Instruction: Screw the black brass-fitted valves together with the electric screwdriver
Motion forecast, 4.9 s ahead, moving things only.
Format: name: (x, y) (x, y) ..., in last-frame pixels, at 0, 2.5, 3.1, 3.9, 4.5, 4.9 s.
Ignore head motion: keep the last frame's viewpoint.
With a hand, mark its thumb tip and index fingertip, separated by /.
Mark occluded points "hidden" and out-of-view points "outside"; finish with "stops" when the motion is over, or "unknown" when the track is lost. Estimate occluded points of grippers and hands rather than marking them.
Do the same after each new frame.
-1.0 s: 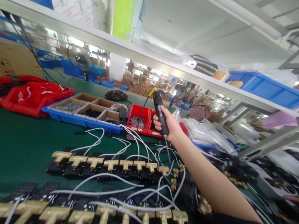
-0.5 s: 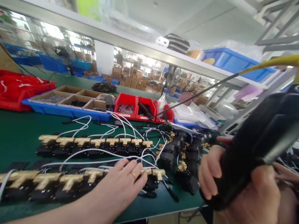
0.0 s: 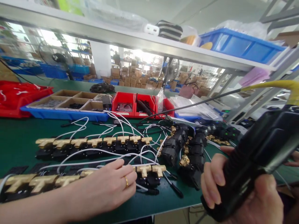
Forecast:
black electric screwdriver: (252, 161) (215, 162) (210, 156) (197, 154) (190, 159) (184, 163)
left hand: (129, 187)/(128, 190) (158, 169)/(167, 172) (163, 170)/(160, 176) (162, 171)/(163, 176) (163, 170)/(161, 178) (160, 170)/(158, 178)
right hand: (268, 169)/(222, 148) (249, 160)/(191, 154) (245, 146)/(187, 158) (213, 140)/(180, 155) unknown

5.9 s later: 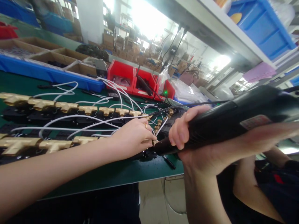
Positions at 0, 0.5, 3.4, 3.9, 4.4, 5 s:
black electric screwdriver: (224, 123) (225, 124) hidden (181, 108) hidden (172, 112)
left hand: (153, 144)/(154, 148) (148, 145)/(145, 148) (145, 146)/(144, 151) (141, 144)/(143, 149) (142, 144)/(144, 148) (132, 143)/(130, 151)

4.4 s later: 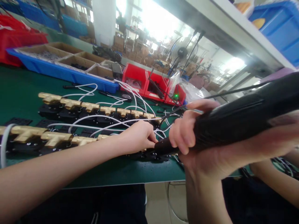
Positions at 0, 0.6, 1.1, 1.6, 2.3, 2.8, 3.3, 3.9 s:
black electric screwdriver: (229, 123) (205, 123) (206, 123) (200, 114) (205, 123) hidden (150, 114) hidden
left hand: (155, 145)/(156, 149) (147, 143)/(144, 150) (144, 145)/(143, 150) (144, 144)/(145, 148) (142, 144)/(145, 150) (141, 146)/(140, 153) (140, 146)/(138, 151) (133, 142)/(137, 148)

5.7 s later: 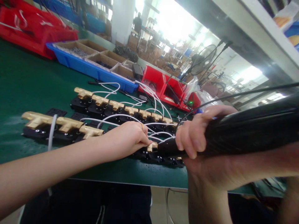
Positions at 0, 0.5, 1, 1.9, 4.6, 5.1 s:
left hand: (149, 144)/(151, 148) (143, 143)/(140, 151) (144, 142)/(139, 150) (135, 142)/(139, 148) unknown

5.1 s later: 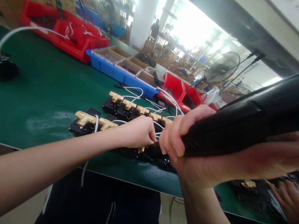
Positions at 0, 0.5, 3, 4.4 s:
left hand: (151, 143)/(151, 150) (146, 142)/(146, 148) (140, 143)/(140, 149) (131, 140)/(132, 146)

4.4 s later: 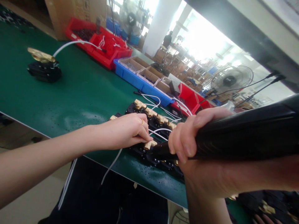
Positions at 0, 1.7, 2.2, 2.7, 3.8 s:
left hand: (149, 143)/(149, 149) (147, 145)/(146, 155) unknown

